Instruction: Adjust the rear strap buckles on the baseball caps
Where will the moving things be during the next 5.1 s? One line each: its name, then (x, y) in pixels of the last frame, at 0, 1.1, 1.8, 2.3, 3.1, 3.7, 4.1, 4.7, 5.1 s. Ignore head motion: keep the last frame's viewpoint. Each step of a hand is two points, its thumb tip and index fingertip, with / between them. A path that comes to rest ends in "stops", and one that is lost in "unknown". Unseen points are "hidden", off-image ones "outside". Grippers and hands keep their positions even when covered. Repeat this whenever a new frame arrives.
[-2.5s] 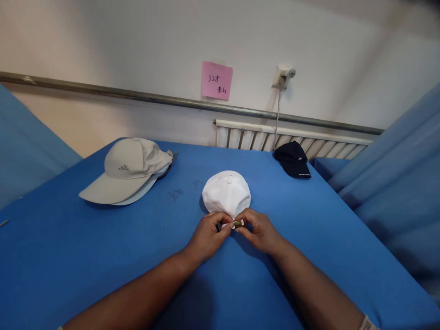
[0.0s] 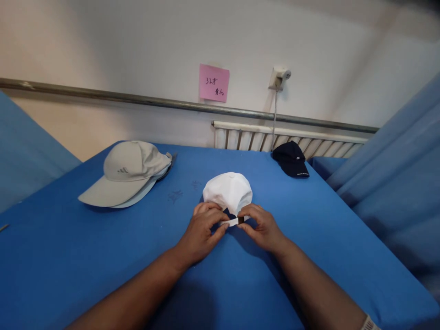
left hand: (227, 225)/(230, 223) (231, 224)/(232, 227) (227, 220)/(229, 220) (224, 215)/(223, 215) (225, 219)/(225, 217) (227, 222)/(227, 218) (229, 224)/(228, 220) (228, 221)/(224, 220) (228, 219)/(223, 220)
right hand: (240, 224)/(238, 220) (236, 227)/(234, 225) (235, 226)/(230, 219) (254, 198)/(254, 205) (239, 214)/(240, 215) (234, 222)/(230, 223) (234, 224)/(229, 224) (235, 221)/(233, 220) (235, 221)/(233, 223)

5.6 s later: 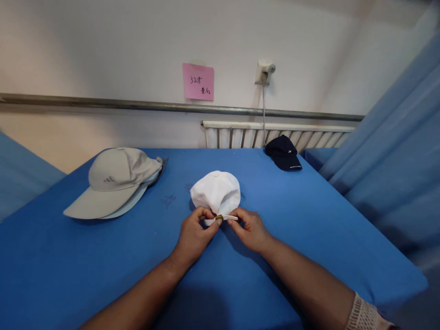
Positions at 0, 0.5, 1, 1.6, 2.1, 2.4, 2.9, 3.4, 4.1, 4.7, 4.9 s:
left hand: (220, 219)/(213, 221) (219, 219)/(212, 220) (219, 224)/(217, 217) (218, 224)/(223, 219) (219, 223)/(224, 221) (219, 224)/(223, 221) (221, 225)/(226, 223) (220, 232)/(222, 229) (204, 215)/(203, 216) stops
right hand: (229, 221)/(228, 222) (225, 224)/(218, 217) (228, 219)/(221, 214) (228, 220)/(224, 217) (228, 220)/(225, 217) (227, 222)/(224, 217) (227, 224)/(223, 217) (230, 219)/(229, 215) (217, 225)/(216, 220) (209, 217)/(212, 223) (211, 219)/(213, 226)

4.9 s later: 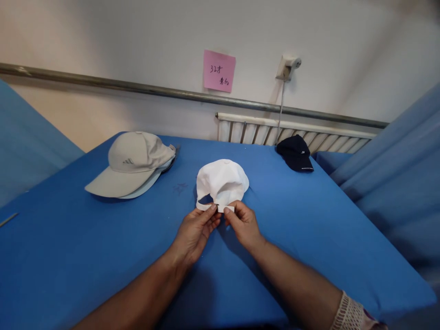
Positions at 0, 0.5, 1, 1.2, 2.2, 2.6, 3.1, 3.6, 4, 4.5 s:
white baseball cap: (222, 183) (222, 184) (222, 185) (222, 185) (227, 185) (226, 182) (226, 188) (222, 190) (214, 188) (221, 180)
left hand: (218, 206)/(217, 206) (219, 206)/(217, 205) (215, 206)/(215, 204) (215, 207)/(215, 205) (213, 205)/(215, 200) (204, 200)/(203, 195) (210, 204)/(213, 198) (229, 222)/(226, 214) (209, 210)/(210, 198) (193, 200)/(192, 193)
right hand: (224, 208)/(225, 215) (227, 206)/(228, 216) (233, 203)/(233, 214) (234, 202)/(232, 216) (233, 206)/(231, 206) (239, 205)/(240, 195) (241, 202)/(237, 189) (235, 203)/(230, 195) (251, 187)/(243, 190) (255, 188)/(256, 181)

